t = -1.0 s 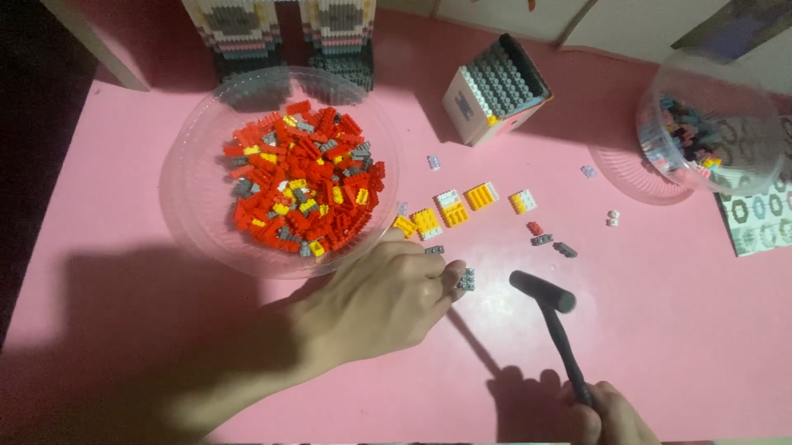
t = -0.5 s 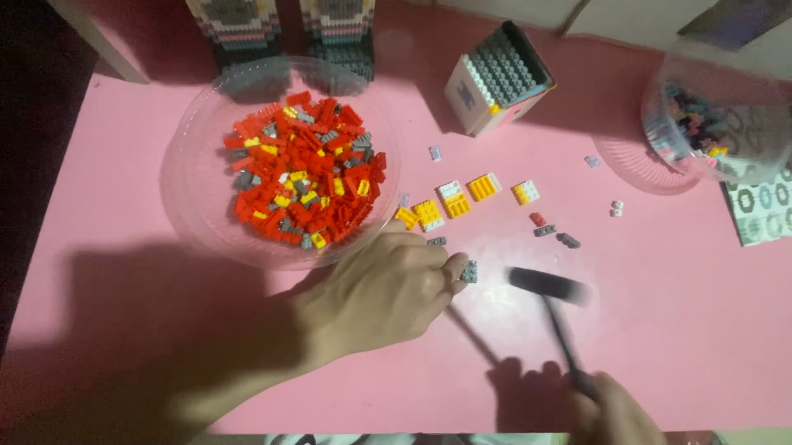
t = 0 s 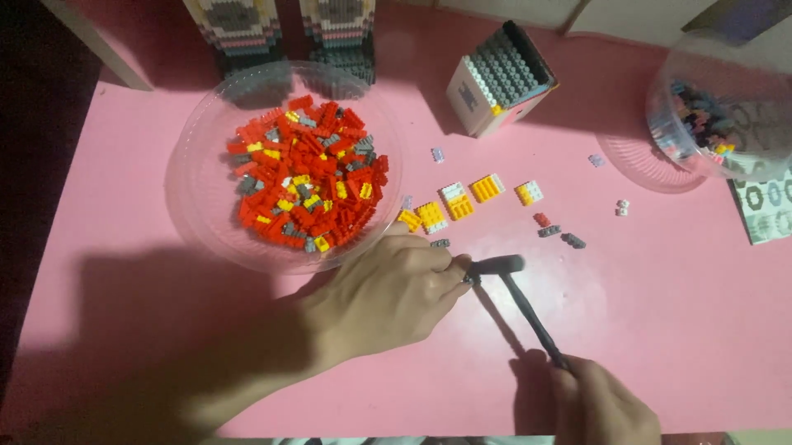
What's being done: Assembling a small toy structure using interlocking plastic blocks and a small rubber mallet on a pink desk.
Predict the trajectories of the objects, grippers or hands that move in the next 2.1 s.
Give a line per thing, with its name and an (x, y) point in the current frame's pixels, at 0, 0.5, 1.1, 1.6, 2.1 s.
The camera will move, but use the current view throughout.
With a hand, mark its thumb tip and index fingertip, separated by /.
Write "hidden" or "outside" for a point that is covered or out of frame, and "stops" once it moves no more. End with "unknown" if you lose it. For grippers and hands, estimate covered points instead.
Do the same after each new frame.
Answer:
small black mallet: (522, 304) (713, 287) stops
dark gray narrow block: (573, 240) (573, 240) (573, 240) (568, 307) (511, 306)
left hand: (469, 280)/(445, 285) (469, 282)/(467, 260) stops
right hand: (565, 336)/(568, 365) (682, 341)/(725, 308) (644, 298)/(658, 342) (566, 301)/(560, 316) (489, 326)/(520, 314)

